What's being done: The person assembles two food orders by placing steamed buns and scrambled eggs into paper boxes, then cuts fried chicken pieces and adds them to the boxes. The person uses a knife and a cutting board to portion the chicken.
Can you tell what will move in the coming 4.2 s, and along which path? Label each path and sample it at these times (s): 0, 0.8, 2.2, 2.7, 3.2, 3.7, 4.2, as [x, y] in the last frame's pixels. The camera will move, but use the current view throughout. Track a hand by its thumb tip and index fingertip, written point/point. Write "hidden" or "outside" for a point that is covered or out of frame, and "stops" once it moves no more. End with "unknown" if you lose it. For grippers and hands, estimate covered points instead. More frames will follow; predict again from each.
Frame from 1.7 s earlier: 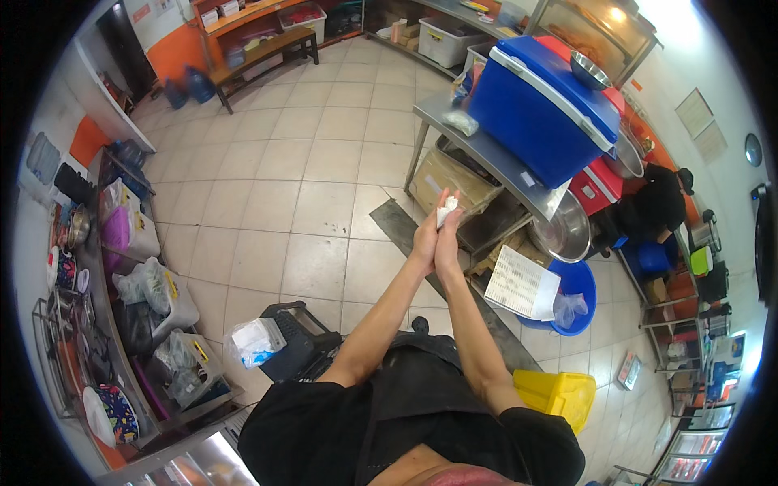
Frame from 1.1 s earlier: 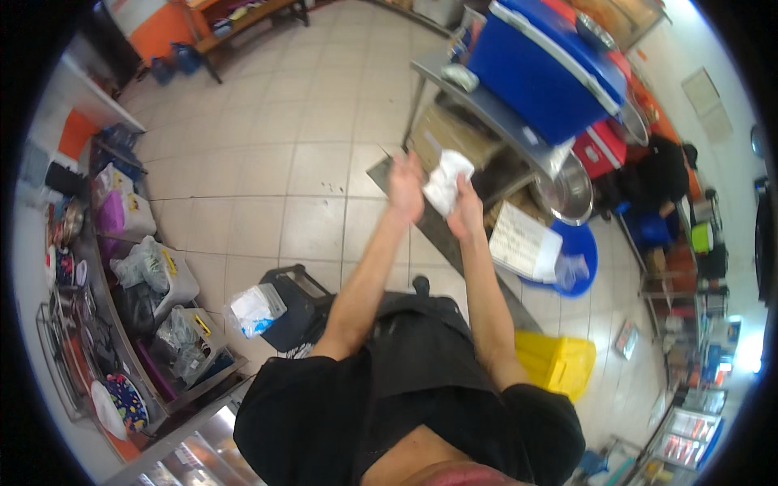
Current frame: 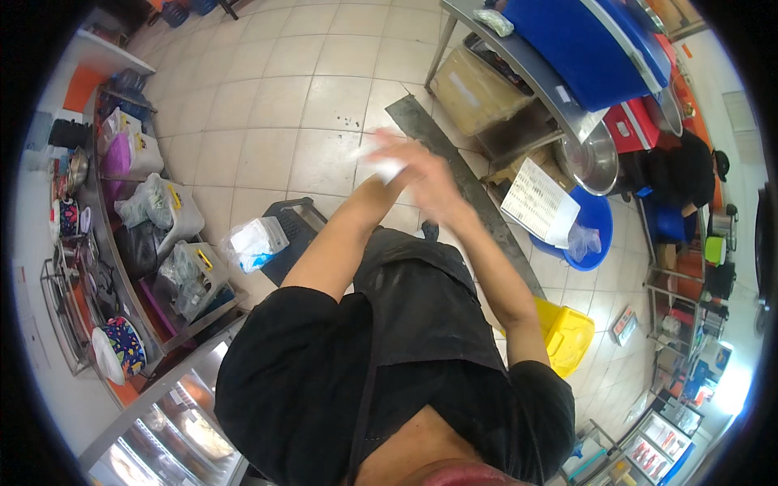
white paper tissue: [384, 166] [319, 222] outside outside outside outside outside
left hand: [423, 169]/[428, 158] [421, 225]/[419, 220] outside outside outside outside outside
right hand: [399, 181]/[374, 161] [329, 217]/[324, 229] outside outside outside outside outside

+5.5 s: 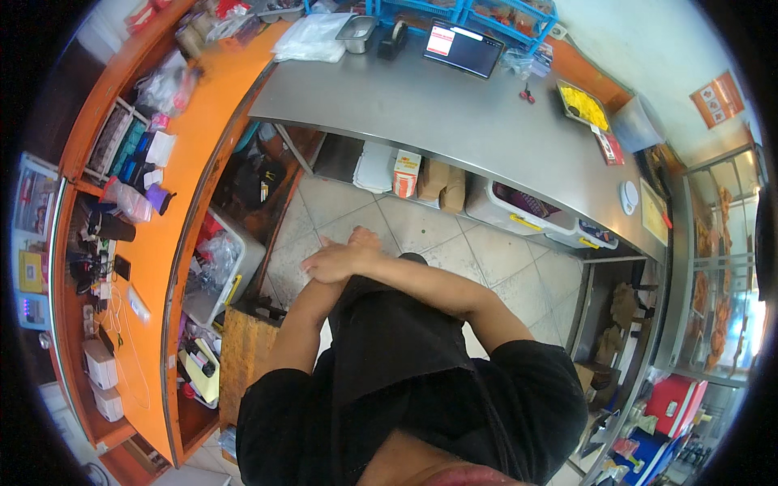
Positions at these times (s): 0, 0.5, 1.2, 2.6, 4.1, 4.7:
white paper tissue: hidden [274, 318] [288, 295] [358, 194] hidden hidden
left hand: [369, 252]/[368, 247] [375, 251]/[376, 250] [368, 261]/[366, 261] [327, 249]/[331, 245] [240, 330]/[239, 337] [323, 220]/[317, 223]
right hand: [317, 270]/[312, 266] [287, 299]/[280, 298] [303, 287]/[288, 286] [372, 188]/[351, 193] [283, 246]/[290, 243] [415, 378]/[413, 379]

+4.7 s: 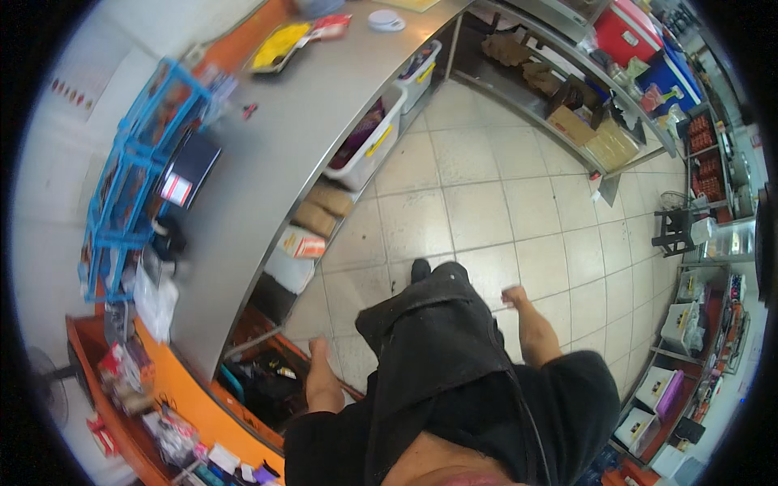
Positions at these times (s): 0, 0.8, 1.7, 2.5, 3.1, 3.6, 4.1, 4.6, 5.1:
purple paper food box: hidden hidden hidden [461, 82] [423, 74] [357, 89] [293, 99] [340, 129] [353, 123]
left hand: [322, 336]/[325, 342] [410, 73]/[392, 69] [459, 77]/[452, 70] [399, 65]/[364, 83] [401, 60]/[376, 62] [342, 122]/[316, 91] [267, 162]/[240, 181] [339, 143]/[306, 156] [327, 145]/[308, 130]
right hand: [501, 296]/[501, 297] [446, 311]/[441, 318] [462, 77]/[462, 75] [472, 54]/[467, 61] [438, 44]/[421, 60] [371, 75]/[334, 84] [347, 101]/[323, 110] [369, 131]/[352, 154] [366, 109]/[363, 88]

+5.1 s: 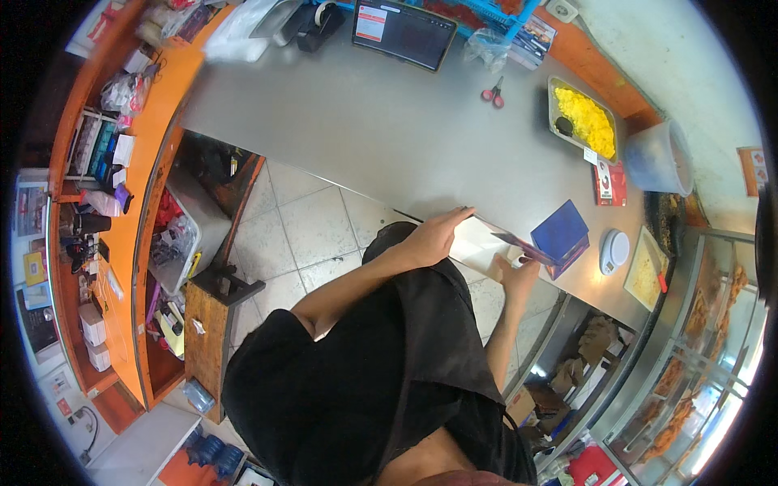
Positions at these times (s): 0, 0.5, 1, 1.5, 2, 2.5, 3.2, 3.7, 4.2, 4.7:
purple paper food box: [484, 245] [513, 160] [504, 152] stops
purple paper food box: [560, 238] [561, 233] [538, 253] [508, 290] [518, 268] [547, 265] [557, 179] [573, 195] stops
left hand: [450, 227]/[468, 201] [473, 159]/[473, 134] [510, 241]/[506, 206] [492, 271]/[490, 272] [482, 258]/[490, 242] [522, 237]/[528, 215] [517, 191]/[516, 155] [494, 374]/[496, 363] [548, 434]/[539, 432] [581, 438]/[583, 429]
right hand: [504, 252]/[531, 244] [534, 218]/[574, 215] [526, 255]/[545, 238] [474, 306]/[487, 279] [479, 310]/[477, 284] [561, 284]/[567, 283] [567, 188]/[583, 192] [509, 392]/[510, 382] [563, 441]/[564, 443] [582, 445]/[579, 447]

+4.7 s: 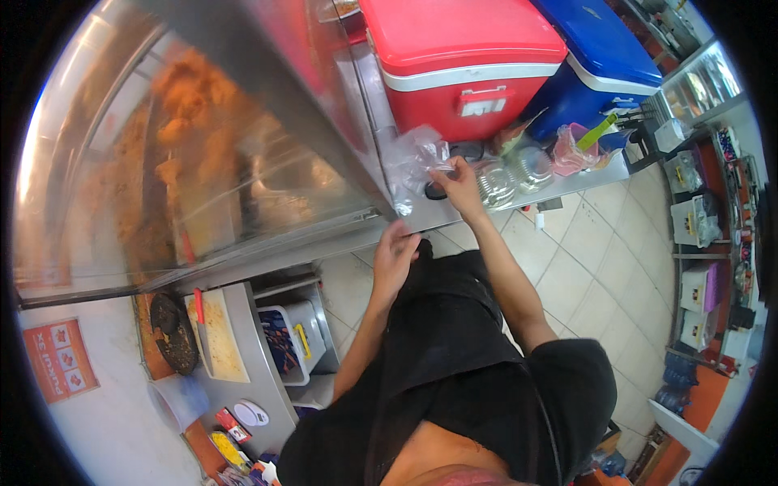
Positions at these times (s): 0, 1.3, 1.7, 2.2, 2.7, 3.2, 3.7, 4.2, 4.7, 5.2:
clear plastic glove: [419, 154] [475, 163] [653, 125] [656, 138] [597, 129] [602, 186] [647, 237] [645, 239] [661, 355] [627, 359]
left hand: [415, 236]/[404, 222] [472, 190]/[463, 198] [628, 205]/[624, 181] [694, 219]/[694, 199] [596, 199]/[605, 179] [575, 248]/[580, 236] [607, 275]/[609, 267] [596, 274]/[595, 272] [596, 367]/[602, 373] [617, 457]/[613, 447]
right hand: [433, 176]/[441, 171] [479, 208]/[492, 195] [663, 170]/[676, 158] [704, 211]/[726, 191] [578, 174]/[567, 153] [563, 199]/[547, 182] [625, 208]/[610, 188] [622, 230]/[608, 198] [615, 349]/[618, 333] [600, 367]/[595, 358]

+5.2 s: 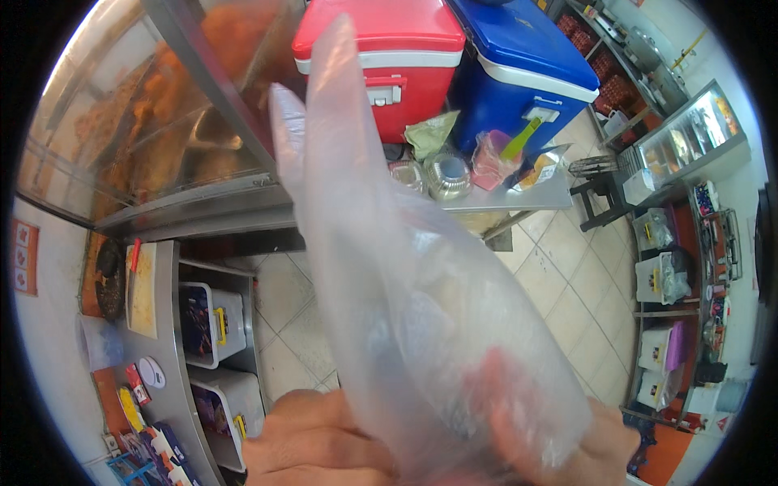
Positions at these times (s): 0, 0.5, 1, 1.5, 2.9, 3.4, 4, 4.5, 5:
clear plastic glove: [419, 292] [382, 195] [387, 204] [460, 164] [563, 211] [570, 185] [476, 28] outside [390, 10]
red cooler lid: [387, 24] [387, 24] [387, 24] [387, 24] [387, 24] [372, 14] outside outside outside
left hand: outside/[406, 466] [426, 284]/[426, 278] [424, 270]/[422, 265] [470, 235]/[472, 226] [518, 128]/[519, 116] [467, 55]/[458, 50] outside outside outside
right hand: [440, 351]/[425, 330] [438, 218]/[397, 196] [410, 205]/[376, 177] [474, 149]/[454, 124] [587, 192]/[576, 181] [594, 159]/[583, 154] [446, 33]/[434, 28] [397, 2]/outside [375, 10]/[382, 3]

